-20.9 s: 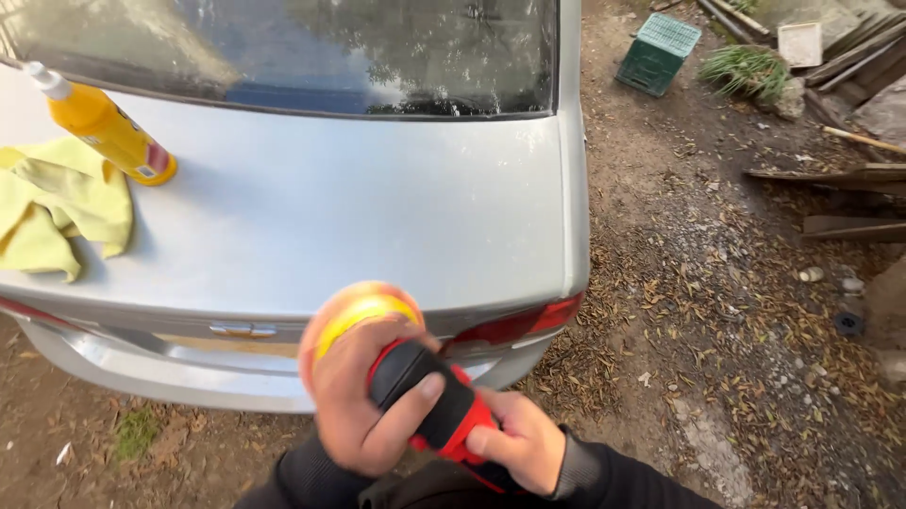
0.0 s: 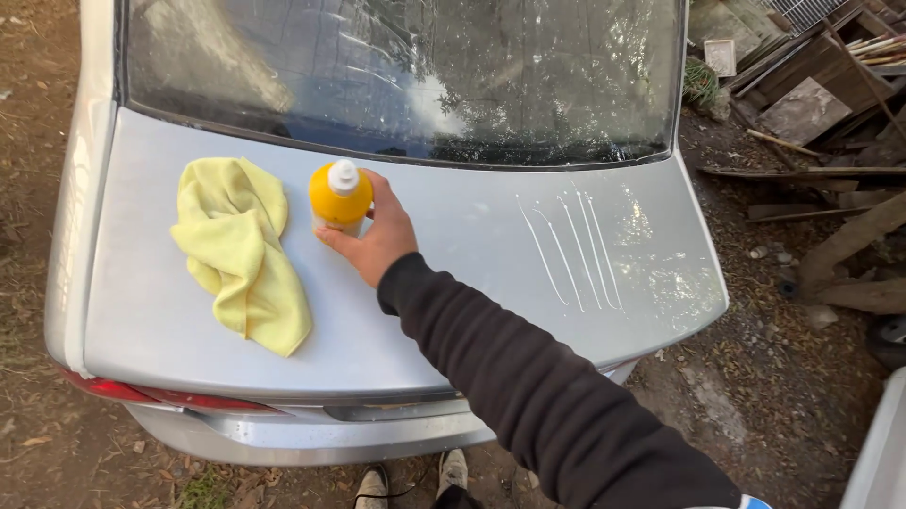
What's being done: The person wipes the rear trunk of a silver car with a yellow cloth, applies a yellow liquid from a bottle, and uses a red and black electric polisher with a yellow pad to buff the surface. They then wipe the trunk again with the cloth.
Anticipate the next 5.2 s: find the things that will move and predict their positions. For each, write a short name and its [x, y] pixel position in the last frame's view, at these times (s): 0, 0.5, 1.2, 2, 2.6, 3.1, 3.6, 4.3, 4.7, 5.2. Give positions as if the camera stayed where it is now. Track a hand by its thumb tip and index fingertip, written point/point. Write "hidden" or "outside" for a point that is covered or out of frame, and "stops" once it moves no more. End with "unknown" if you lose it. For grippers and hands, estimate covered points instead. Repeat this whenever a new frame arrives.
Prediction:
red and black electric polisher: hidden hidden [669, 470] [640, 314] [621, 297] [614, 299] [600, 299] [610, 282] [558, 281] [602, 253]
right hand: [320, 233]/[351, 173] [326, 326]/[383, 240] outside [702, 437]/[653, 364] [672, 396]/[634, 351] [657, 402]/[624, 350] [629, 399]/[604, 367] [643, 365]/[615, 355] [598, 364]/[566, 340] [637, 321]/[602, 308]

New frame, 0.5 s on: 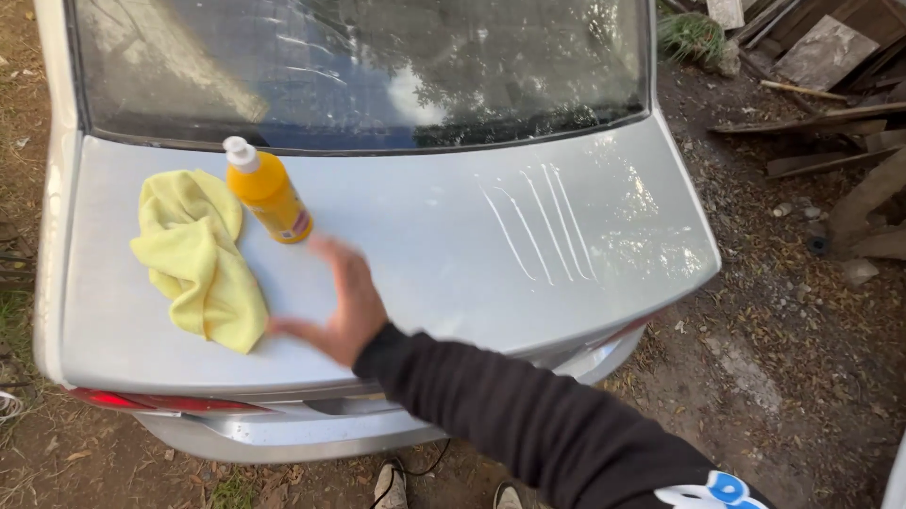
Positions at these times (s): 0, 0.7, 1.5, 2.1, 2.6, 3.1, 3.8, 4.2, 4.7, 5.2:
red and black electric polisher: hidden [618, 433] [593, 284] [580, 270] [574, 273] [567, 275] [576, 258] [513, 262] [561, 229] [510, 204]
right hand: [273, 330]/[317, 244] outside/[668, 472] [664, 399]/[622, 333] [642, 363]/[608, 323] [628, 370]/[598, 324] [611, 372]/[590, 344] [622, 336]/[599, 330] [563, 340]/[536, 320] [603, 292]/[574, 285] [555, 258]/[525, 259]

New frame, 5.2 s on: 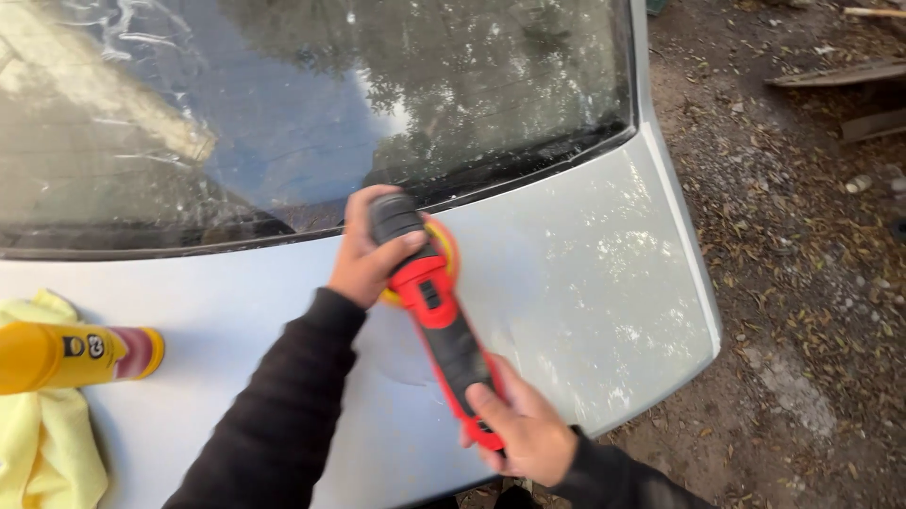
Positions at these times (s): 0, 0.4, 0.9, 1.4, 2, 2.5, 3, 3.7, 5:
red and black electric polisher: [429, 300] [431, 289] [523, 299] [405, 430] [577, 430] [452, 505] [607, 440] [437, 507] [510, 439]
left hand: [416, 238]/[396, 193] [409, 225]/[388, 182] [526, 234]/[509, 186] [375, 376]/[343, 326] [570, 378]/[541, 315] [423, 452]/[392, 388] [583, 390]/[552, 323] [397, 456]/[374, 396] [470, 388]/[452, 345]
right hand: [476, 386]/[458, 361] [482, 371]/[464, 352] [556, 390]/[539, 380] outside/[458, 476] outside/[598, 481] outside outside/[643, 500] outside outside/[570, 467]

